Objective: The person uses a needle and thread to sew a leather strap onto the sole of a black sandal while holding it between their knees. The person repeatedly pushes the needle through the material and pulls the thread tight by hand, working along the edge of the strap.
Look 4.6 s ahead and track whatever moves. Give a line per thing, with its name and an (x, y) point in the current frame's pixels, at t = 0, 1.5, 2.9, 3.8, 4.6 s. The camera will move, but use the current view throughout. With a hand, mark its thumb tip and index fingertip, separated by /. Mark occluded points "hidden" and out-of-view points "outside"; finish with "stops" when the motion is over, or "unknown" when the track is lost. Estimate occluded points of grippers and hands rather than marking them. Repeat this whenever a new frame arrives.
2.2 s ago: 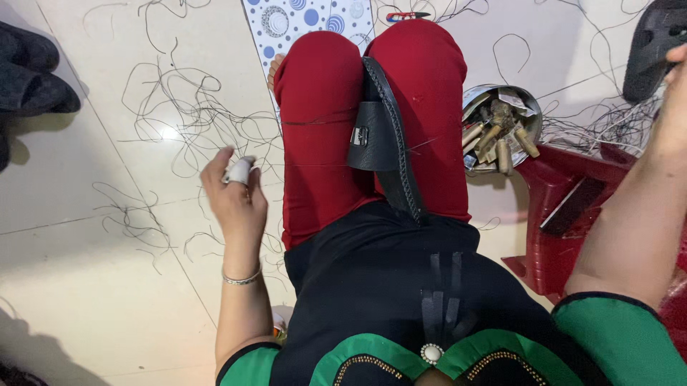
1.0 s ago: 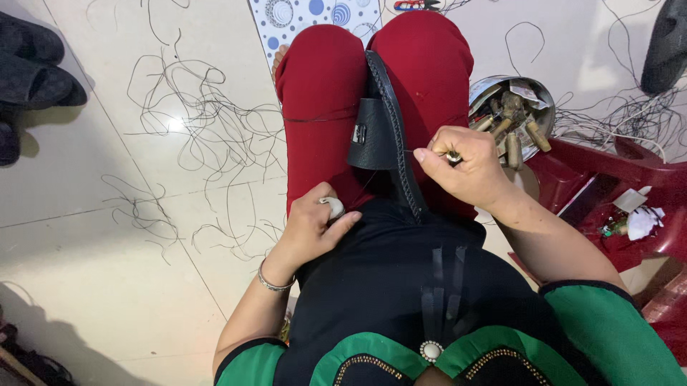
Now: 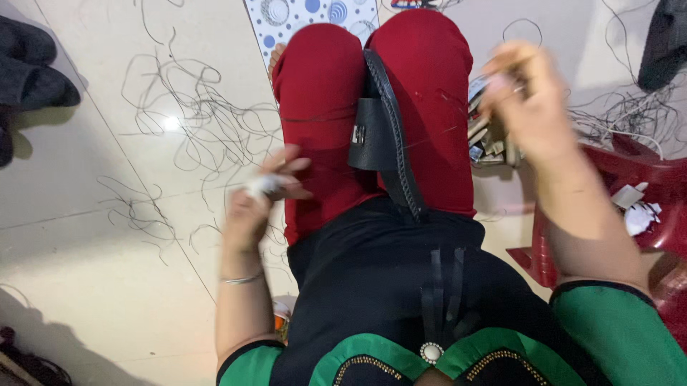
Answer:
sewing awl needle: (515, 86) hidden (434, 147) hidden hidden
black sewing thread: (432, 134) hidden hidden hidden (422, 171)
left hand: (250, 199)/(299, 195) (298, 196)/(289, 202) (385, 163)/(382, 162) (388, 154)/(386, 151) (356, 182)/(362, 172)
right hand: (487, 87)/(485, 72) (409, 152)/(415, 141) (467, 160)/(446, 146) (415, 144)/(408, 141) (437, 242)/(437, 227)

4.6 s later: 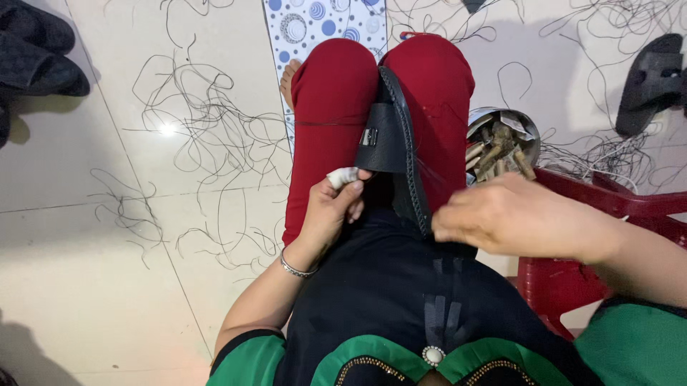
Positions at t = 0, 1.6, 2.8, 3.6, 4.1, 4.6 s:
black slide sandal with metal emblem: (394, 144) (394, 144) (394, 144) (403, 132) (403, 138) (399, 156)
sewing awl needle: hidden hidden (513, 110) (456, 137) (442, 141) (427, 145)
black sewing thread: (427, 172) (442, 143) (432, 151) (335, 117) hidden hidden
left hand: (361, 182)/(367, 174) (287, 168)/(284, 149) (266, 150)/(244, 126) (421, 180)/(387, 111) (413, 181)/(392, 124) (391, 201)/(394, 190)
right hand: (440, 236)/(440, 223) outside/(680, 83) (513, 113)/(501, 84) (486, 139)/(427, 133) (419, 154)/(421, 137) (424, 157)/(427, 145)

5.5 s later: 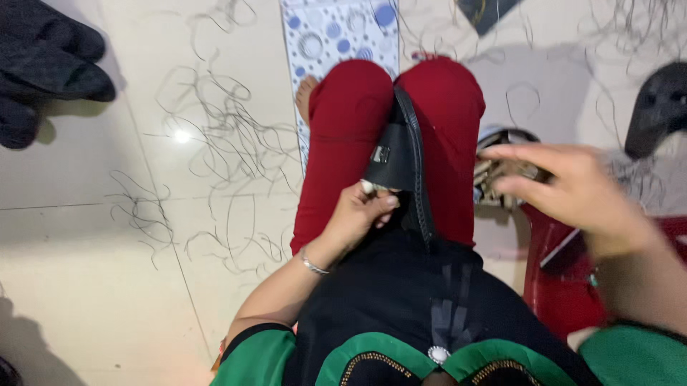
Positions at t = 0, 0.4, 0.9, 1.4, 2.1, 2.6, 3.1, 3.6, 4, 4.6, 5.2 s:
black slide sandal with metal emblem: (404, 162) (406, 156) (406, 156) (406, 156) (406, 156) (406, 156) (406, 156) (411, 152) (405, 155) (409, 165) (431, 162)
sewing awl needle: (505, 168) (493, 179) (465, 175) (468, 172) (473, 167) (466, 144) (528, 118) (458, 157) hidden hidden hidden
black sewing thread: (445, 159) (443, 166) (361, 189) (354, 182) (405, 205) (429, 126) (443, 119) (442, 118) hidden hidden hidden
left hand: (396, 199)/(388, 202) (362, 197)/(365, 187) (348, 195)/(354, 188) (328, 189)/(339, 180) (407, 250)/(414, 226) (342, 234)/(315, 242) (244, 179)/(217, 154) (424, 197)/(400, 131) (369, 189)/(363, 172) (256, 170)/(235, 153) (378, 208)/(377, 206)
right hand: (500, 190)/(487, 156) (468, 197)/(466, 171) (472, 174)/(495, 184) (442, 186)/(452, 182) (449, 163)/(448, 144) (451, 136)/(438, 166) (521, 124)/(511, 92) (475, 165)/(432, 151) (414, 164)/(429, 155) (420, 159)/(421, 148) (464, 162)/(462, 160)

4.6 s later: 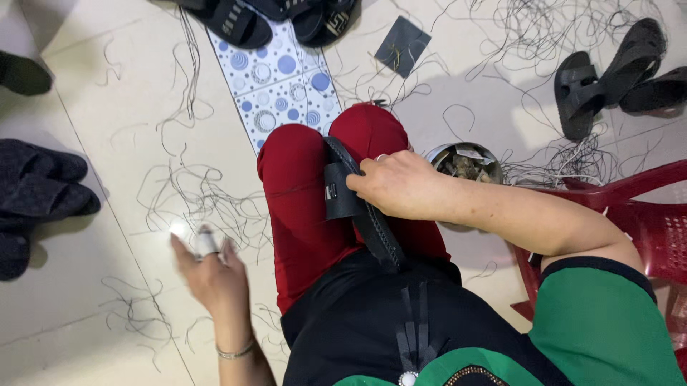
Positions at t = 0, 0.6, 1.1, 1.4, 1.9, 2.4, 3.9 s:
black slide sandal with metal emblem: (352, 198) (372, 191) (357, 202) (347, 200) (355, 195) (348, 188) (347, 185)
sewing awl needle: hidden hidden hidden hidden (404, 205) (396, 223) hidden
left hand: (227, 239)/(204, 229) (343, 244)/(342, 243) (367, 234)/(362, 230) (361, 217)/(353, 215) (363, 212)/(358, 211) (360, 206)/(351, 201) (359, 209)/(357, 210)
right hand: (362, 192)/(360, 182) (402, 184)/(400, 183) (366, 191)/(373, 189) (372, 193)/(367, 191) (382, 223)/(381, 181) (374, 224)/(374, 193) (394, 186)/(383, 190)

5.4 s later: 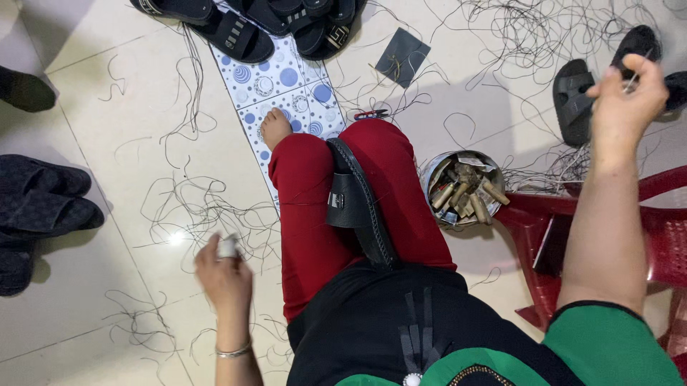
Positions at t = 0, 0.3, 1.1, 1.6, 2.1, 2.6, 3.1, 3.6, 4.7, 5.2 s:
sewing awl needle: (630, 83) (413, 199) (404, 199) (398, 199) (402, 200) hidden hidden hidden (428, 198) (377, 209)
black sewing thread: hidden hidden (388, 200) hidden hidden hidden hidden hidden (386, 212) (375, 226)
left hand: (240, 251)/(235, 242) (351, 270)/(348, 262) (316, 276)/(326, 268) (365, 242)/(336, 193) (378, 229)/(347, 183) (355, 234)/(331, 207) (328, 281)/(326, 274) (358, 225)/(350, 223) (340, 239)/(337, 245) (328, 239)/(324, 243)
right hand: (600, 74)/(611, 62) (395, 193)/(394, 171) (416, 161)/(417, 163) (405, 210)/(377, 200) (409, 208)/(377, 195) (365, 206)/(372, 195) (368, 205)/(373, 201) (366, 203)/(373, 200) (398, 204)/(398, 206) (375, 209)/(379, 206)

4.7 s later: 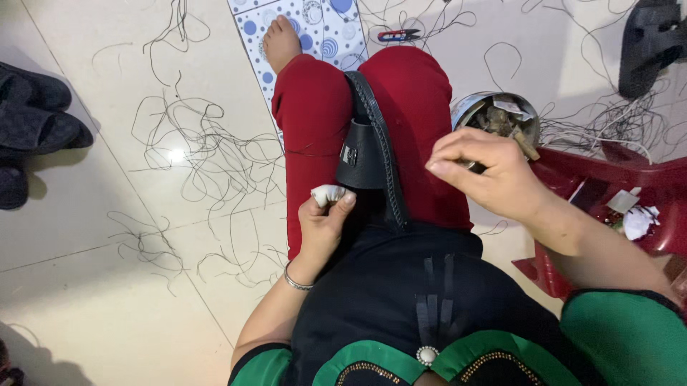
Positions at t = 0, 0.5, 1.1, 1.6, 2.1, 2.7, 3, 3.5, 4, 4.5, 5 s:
black slide sandal with metal emblem: (370, 153) (370, 153) (370, 153) (370, 153) (370, 153) (375, 130) (369, 153) stops
sewing awl needle: (472, 165) (400, 163) (436, 164) (423, 149) (477, 112) (441, 130) (424, 138) (397, 151) hidden hidden hidden
black sewing thread: (413, 172) (398, 187) (380, 205) (347, 204) (412, 108) hidden hidden hidden hidden hidden hidden
left hand: (354, 195)/(350, 201) (340, 192)/(335, 196) (385, 250)/(386, 235) (351, 229)/(329, 242) (249, 187)/(215, 166) (401, 184)/(375, 127) (346, 187)/(335, 171) (380, 192)/(374, 185) (376, 178)/(361, 184) (350, 193)/(343, 196) (341, 199)/(335, 205)
right hand: (433, 167)/(432, 169) (399, 164)/(403, 160) (410, 165)/(406, 154) (402, 136)/(407, 172) (468, 120)/(453, 94) (404, 159)/(391, 147) (387, 157)/(397, 150) (389, 160)/(394, 154) (493, 168)/(495, 143) (425, 187)/(428, 179) (401, 154)/(395, 142)

